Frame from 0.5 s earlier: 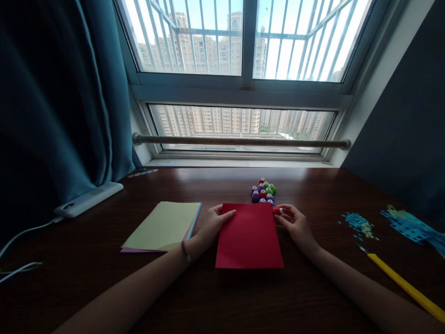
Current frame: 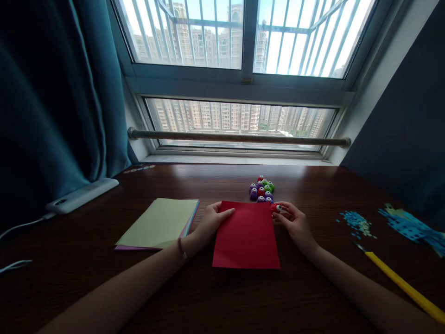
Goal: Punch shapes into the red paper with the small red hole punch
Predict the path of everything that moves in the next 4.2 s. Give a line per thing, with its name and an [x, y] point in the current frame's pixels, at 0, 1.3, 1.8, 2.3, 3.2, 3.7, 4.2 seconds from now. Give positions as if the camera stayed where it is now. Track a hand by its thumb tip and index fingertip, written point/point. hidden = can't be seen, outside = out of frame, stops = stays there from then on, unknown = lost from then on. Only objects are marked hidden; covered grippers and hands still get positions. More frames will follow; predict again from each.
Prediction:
red paper sheet: [246, 235] [249, 241] [247, 251] [248, 253] stops
small red hole punch: [276, 209] [271, 215] [268, 219] [266, 218] [266, 219] [268, 220] hidden
left hand: [236, 210]/[235, 208] [239, 216]/[238, 214] [235, 223]/[233, 222] [235, 226]/[234, 224] [239, 225]/[234, 223] [252, 228]/[254, 208] [262, 228]/[274, 215]
right hand: [274, 214]/[276, 205] [271, 220]/[271, 210] [269, 224]/[267, 215] [270, 223]/[267, 214] [268, 223]/[268, 212] [270, 226]/[267, 209] [274, 229]/[271, 228]

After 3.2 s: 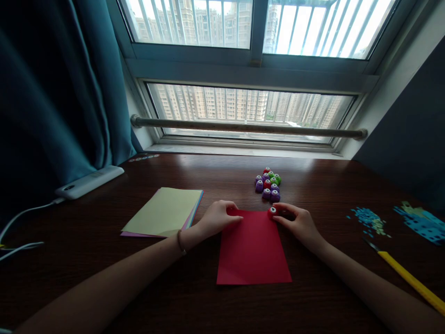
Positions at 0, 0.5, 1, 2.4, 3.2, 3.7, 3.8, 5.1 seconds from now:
small red hole punch: [272, 212] [274, 214] hidden [273, 213] [287, 198] [313, 189] [323, 190] [331, 192]
left hand: [243, 217]/[238, 215] [257, 221]/[260, 201] [267, 222]/[281, 208] [270, 231]/[270, 204] [267, 229]/[271, 211] [265, 228]/[274, 214] [265, 228]/[274, 214] [269, 222]/[270, 222]
right hand: [274, 217]/[274, 206] [276, 220]/[274, 202] [280, 223]/[277, 221] [275, 219]/[271, 210] [290, 198]/[286, 196] [311, 191]/[313, 186] [319, 190]/[322, 187] [272, 222]/[271, 218]

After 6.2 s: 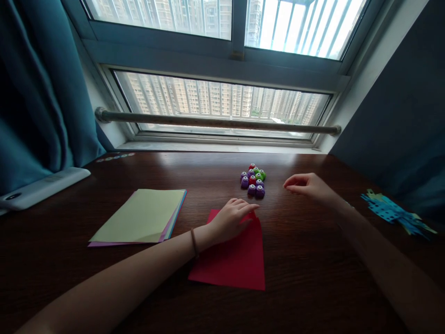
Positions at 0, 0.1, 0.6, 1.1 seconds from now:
left hand: [251, 218]/[260, 209] [251, 219]/[259, 208] [251, 220]/[258, 208] [255, 221]/[261, 219]
right hand: [287, 189]/[284, 188] [310, 184]/[307, 184] [354, 189]/[348, 191] [316, 196]/[313, 197]

